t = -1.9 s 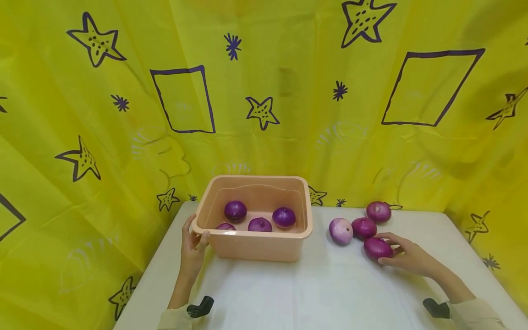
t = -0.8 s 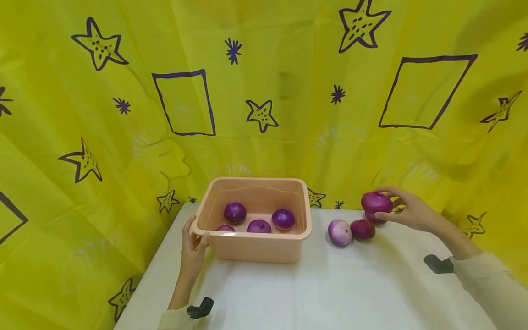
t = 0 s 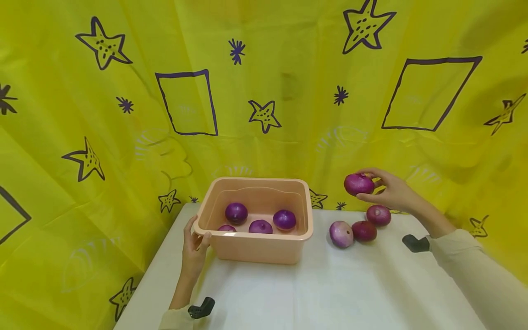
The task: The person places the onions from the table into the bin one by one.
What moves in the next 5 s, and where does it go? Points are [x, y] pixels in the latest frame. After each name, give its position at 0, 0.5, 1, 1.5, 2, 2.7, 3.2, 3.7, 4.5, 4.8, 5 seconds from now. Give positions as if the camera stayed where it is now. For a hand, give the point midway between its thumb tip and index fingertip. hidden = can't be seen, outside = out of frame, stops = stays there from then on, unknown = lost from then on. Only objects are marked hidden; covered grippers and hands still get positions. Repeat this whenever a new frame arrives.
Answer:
magenta red onion: [359, 184] [316, 177] [279, 180] [260, 187] [258, 192] [263, 216] stops
right hand: [362, 187] [319, 180] [281, 182] [261, 190] [260, 192] [264, 187] [304, 184] [340, 188] [380, 210] [381, 216] [380, 216]

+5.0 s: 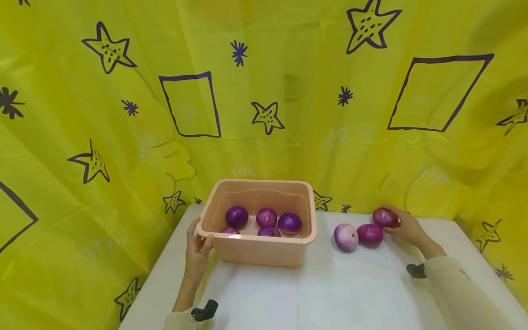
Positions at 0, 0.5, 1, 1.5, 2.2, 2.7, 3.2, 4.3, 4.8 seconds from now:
red onion with a pale patch: [385, 218] [386, 219] [392, 221] [392, 210] [393, 195] [362, 185] [315, 178] [265, 191] [257, 232]
right hand: [387, 219] [388, 220] [392, 222] [394, 211] [393, 197] [364, 186] [317, 180] [266, 193] [263, 191]

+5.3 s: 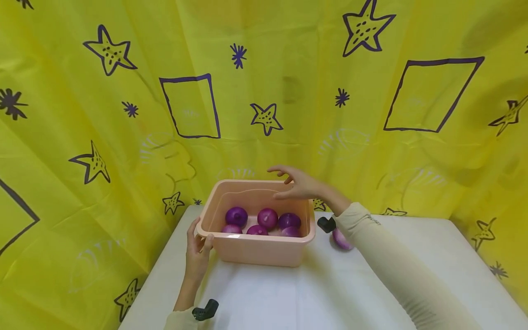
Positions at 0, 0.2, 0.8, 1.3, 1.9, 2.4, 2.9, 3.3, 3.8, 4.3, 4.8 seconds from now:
pale pink onion: [342, 239] [342, 239] [342, 239] [342, 239] [345, 236] [345, 236] [341, 230] [340, 214] [334, 194] [301, 181] [270, 186]
right hand: [275, 184] [288, 183] [325, 192] [341, 215] [345, 235] [345, 237] [342, 233] [341, 216] [333, 196] [301, 183] [269, 187]

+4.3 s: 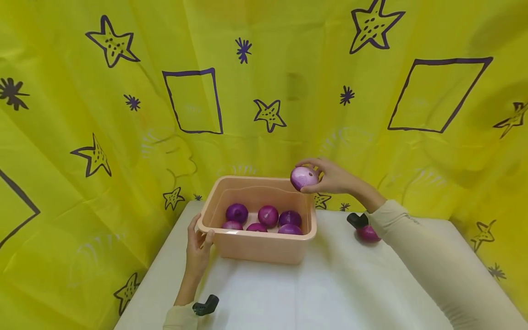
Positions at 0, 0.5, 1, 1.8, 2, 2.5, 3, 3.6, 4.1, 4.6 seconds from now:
pale pink onion: [304, 179] [272, 183] [256, 196] [251, 213] stops
right hand: [303, 181] [271, 185] [255, 199] [248, 200] [249, 199] [272, 188] [326, 184] [366, 207] [375, 224] [373, 232]

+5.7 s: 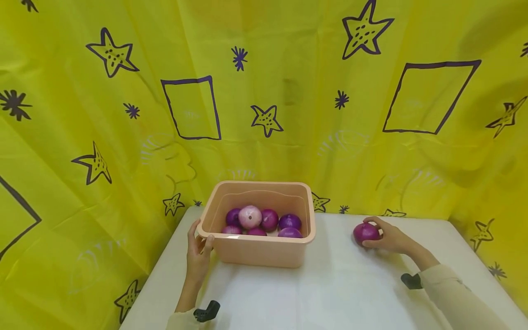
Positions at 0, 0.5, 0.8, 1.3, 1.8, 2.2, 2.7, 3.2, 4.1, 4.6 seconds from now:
dark red onion: [366, 235] [361, 218] [357, 204] [351, 191] [330, 183] [294, 182] [265, 190] [260, 196] [274, 234] [274, 234]
right hand: [369, 235] [363, 220] [360, 205] [354, 193] [333, 185] [296, 183] [267, 192] [261, 197] [266, 185] [312, 186]

